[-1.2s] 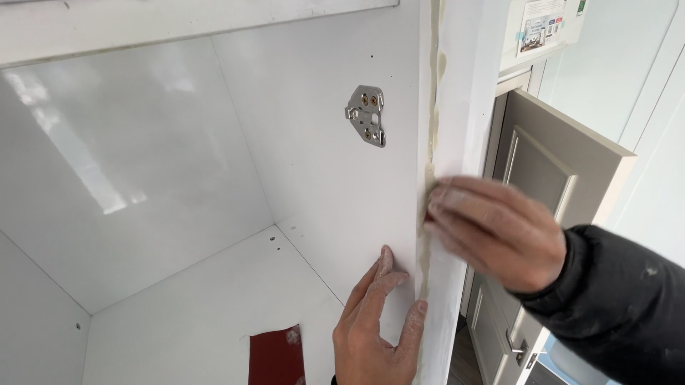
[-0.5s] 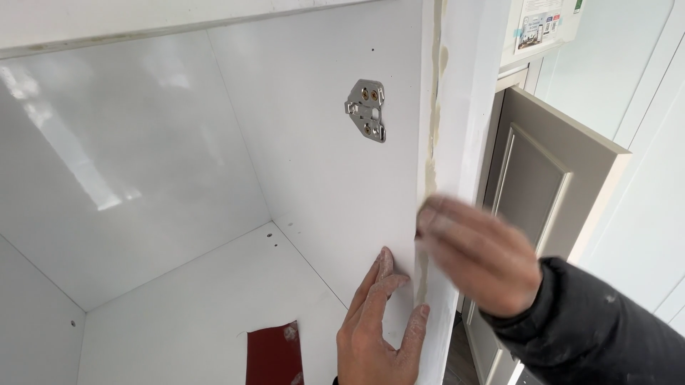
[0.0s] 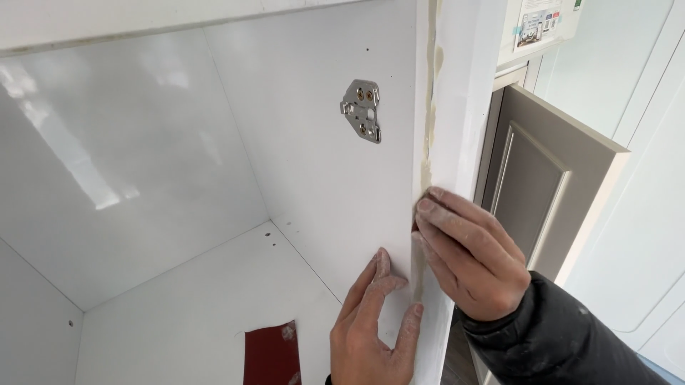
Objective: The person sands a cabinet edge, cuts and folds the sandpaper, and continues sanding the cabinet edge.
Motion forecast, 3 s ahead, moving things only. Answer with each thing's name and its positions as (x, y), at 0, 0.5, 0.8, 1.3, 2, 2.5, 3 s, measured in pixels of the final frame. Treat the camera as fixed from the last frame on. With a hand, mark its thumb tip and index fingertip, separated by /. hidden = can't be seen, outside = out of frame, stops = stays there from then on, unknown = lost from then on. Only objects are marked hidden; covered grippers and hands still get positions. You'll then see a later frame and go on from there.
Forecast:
small folded dark red sandpaper: (418, 213) (423, 200) (423, 199) (427, 155) (427, 182) (427, 152) (422, 199)
left hand: (414, 306)/(407, 289) (417, 310)/(409, 290) (415, 312)/(408, 290) (424, 313)/(410, 291) (424, 315)/(410, 290) (402, 314)/(406, 303) (391, 323)/(405, 308)
right hand: (419, 225)/(424, 212) (418, 216)/(421, 202) (417, 206)/(423, 196) (413, 176)/(415, 168) (419, 197)/(421, 190) (416, 172)/(420, 169) (411, 209)/(419, 201)

